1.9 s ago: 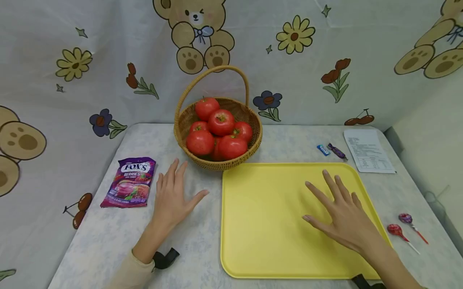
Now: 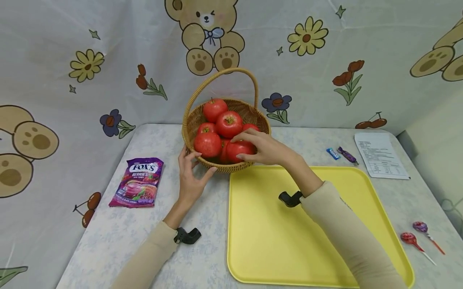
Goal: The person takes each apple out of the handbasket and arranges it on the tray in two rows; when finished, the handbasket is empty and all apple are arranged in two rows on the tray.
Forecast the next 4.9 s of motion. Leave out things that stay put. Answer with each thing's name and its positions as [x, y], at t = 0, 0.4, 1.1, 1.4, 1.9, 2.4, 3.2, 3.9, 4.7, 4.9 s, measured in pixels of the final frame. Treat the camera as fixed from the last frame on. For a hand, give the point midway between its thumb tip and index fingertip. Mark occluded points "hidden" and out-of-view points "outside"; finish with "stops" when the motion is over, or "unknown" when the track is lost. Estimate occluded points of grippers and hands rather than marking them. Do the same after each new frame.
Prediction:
red apple: [240, 151] [238, 148] [262, 164] [264, 184] [260, 188] [259, 189] stops
right hand: [238, 150] [238, 149] [265, 173] [265, 192] [260, 196] unknown

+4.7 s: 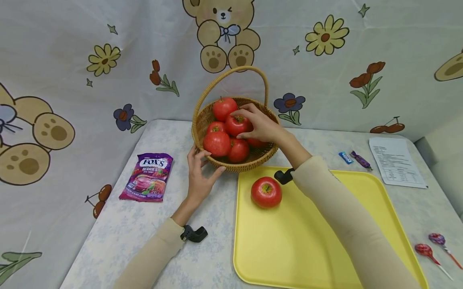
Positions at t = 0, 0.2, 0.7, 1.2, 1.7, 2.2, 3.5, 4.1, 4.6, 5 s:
red apple: [238, 124] [238, 124] [242, 122] [280, 142] [303, 182] [302, 194] [299, 199] stops
right hand: [237, 127] [238, 126] [242, 125] [283, 149] [307, 187] [303, 198] [279, 152] [231, 141] [217, 140] [216, 143]

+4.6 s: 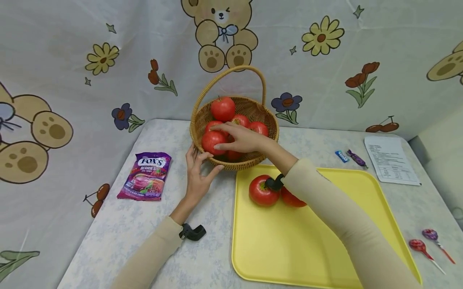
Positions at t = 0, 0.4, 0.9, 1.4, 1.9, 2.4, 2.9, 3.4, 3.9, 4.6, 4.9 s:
red apple: [215, 143] [215, 143] [216, 143] [243, 131] [304, 148] [331, 183] [330, 190] stops
right hand: [215, 139] [215, 142] [214, 143] [243, 136] [308, 155] [335, 190] [333, 199] [329, 199] [296, 158] [251, 140] [253, 139]

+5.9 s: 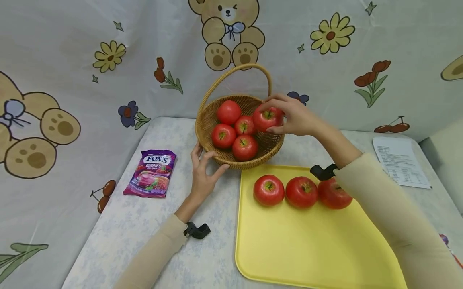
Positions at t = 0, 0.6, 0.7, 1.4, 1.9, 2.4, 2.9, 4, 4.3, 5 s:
red apple: [268, 118] [346, 153] [363, 168] [373, 193] [372, 193] [375, 194] stops
right hand: [268, 121] [350, 158] [367, 172] [375, 195] [373, 193] [345, 170] [272, 145] [245, 157] [243, 157] [244, 147]

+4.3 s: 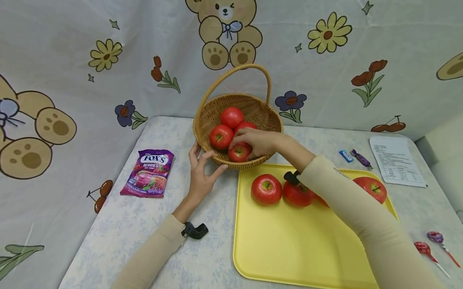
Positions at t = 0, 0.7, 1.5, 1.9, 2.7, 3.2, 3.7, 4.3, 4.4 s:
red apple: [241, 151] [241, 143] [270, 143] [277, 193] [273, 226] stops
right hand: [241, 156] [241, 146] [276, 148] [285, 198] [278, 232] [277, 231] [281, 219] [260, 154] [249, 148]

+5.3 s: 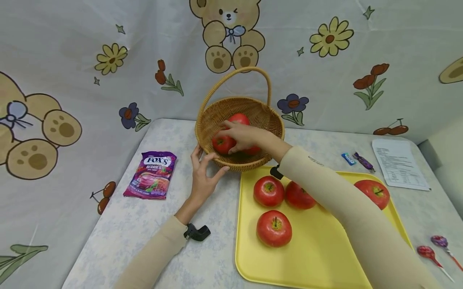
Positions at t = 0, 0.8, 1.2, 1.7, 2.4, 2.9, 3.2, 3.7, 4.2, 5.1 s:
red apple: [224, 142] [230, 135] [238, 131] [260, 141] [305, 199] [313, 226] [312, 230] stops
right hand: [224, 147] [229, 139] [238, 135] [263, 145] [312, 208] [320, 234] [319, 238] [318, 239] [318, 226] [235, 132]

